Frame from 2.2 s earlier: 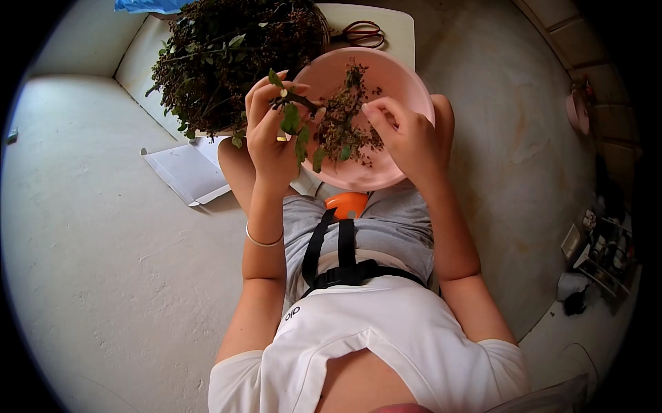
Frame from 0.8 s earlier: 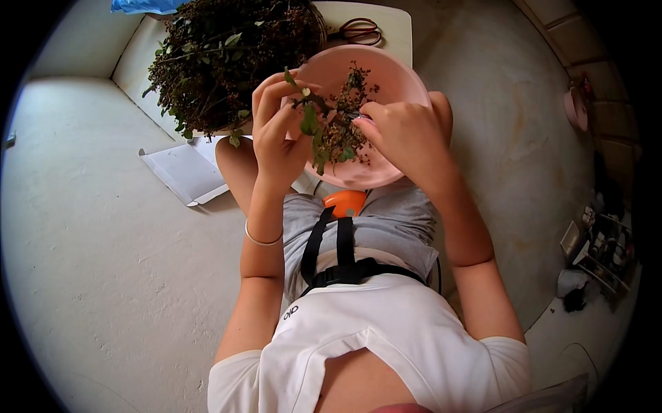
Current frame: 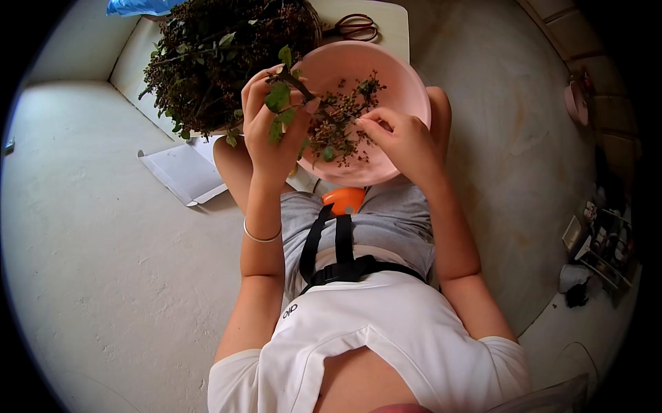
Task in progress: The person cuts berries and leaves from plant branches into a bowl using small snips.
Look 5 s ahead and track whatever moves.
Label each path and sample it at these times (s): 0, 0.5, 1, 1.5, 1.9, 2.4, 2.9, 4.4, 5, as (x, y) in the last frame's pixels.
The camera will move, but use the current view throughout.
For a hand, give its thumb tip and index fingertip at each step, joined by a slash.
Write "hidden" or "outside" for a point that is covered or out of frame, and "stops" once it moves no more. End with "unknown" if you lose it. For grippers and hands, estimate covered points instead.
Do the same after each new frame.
small pink-handled snips: (363, 123) (364, 123) (357, 124) (357, 126) (381, 109) (366, 125) (352, 124) (373, 129) (356, 116)
left hand: (309, 105)/(299, 95) (311, 105)/(298, 97) (315, 109)/(304, 97) (316, 107)/(306, 94) (307, 105)/(295, 96) (300, 109)/(285, 103) (282, 105)/(269, 101) (252, 107)/(247, 102) (253, 104)/(250, 100)
right hand: (361, 120)/(365, 120) (365, 116)/(358, 133) (358, 124)/(357, 126) (360, 127)/(357, 129) (385, 113)/(376, 113) (369, 130)/(368, 116) (351, 117)/(338, 123) (373, 136)/(383, 133) (353, 124)/(357, 103)

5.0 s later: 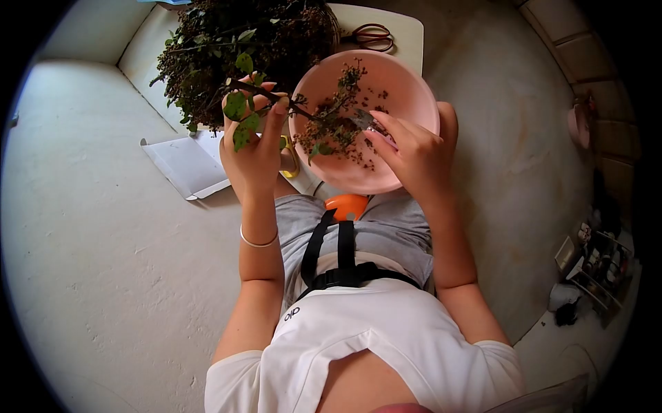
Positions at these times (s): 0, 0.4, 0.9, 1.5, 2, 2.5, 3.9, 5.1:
small pink-handled snips: (374, 126) (362, 117) (355, 119) (393, 115) (379, 112) (378, 111) (382, 103) (384, 113)
left hand: (273, 103)/(271, 99) (272, 103)/(267, 100) (270, 105)/(261, 104) (274, 103)/(269, 99) (284, 104)/(271, 104) (286, 107)/(274, 106) (304, 129)/(300, 124) (301, 126)/(297, 121)
right hand: (370, 134)/(376, 113) (356, 123)/(363, 106) (351, 123)/(356, 106) (387, 117)/(395, 103) (375, 114)/(384, 101) (369, 112)/(375, 102) (379, 92)/(370, 105) (382, 109)/(373, 114)

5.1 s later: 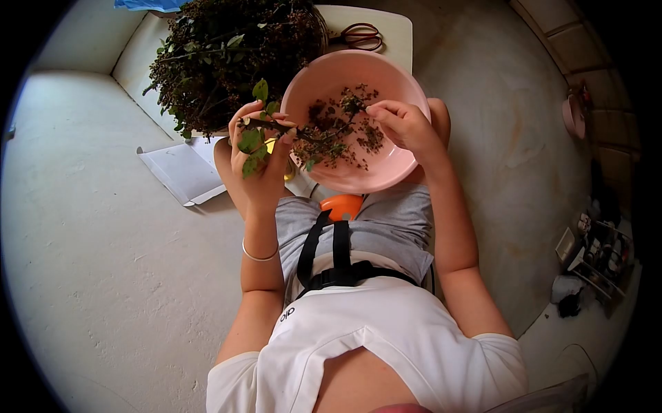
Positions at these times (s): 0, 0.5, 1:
small pink-handled snips: (372, 110) (380, 106) (387, 106)
left hand: (288, 128)/(284, 123) (277, 123)/(277, 117) (321, 138)/(309, 130)
right hand: (370, 107)/(361, 112) (386, 107)/(387, 99) (388, 109)/(398, 100)

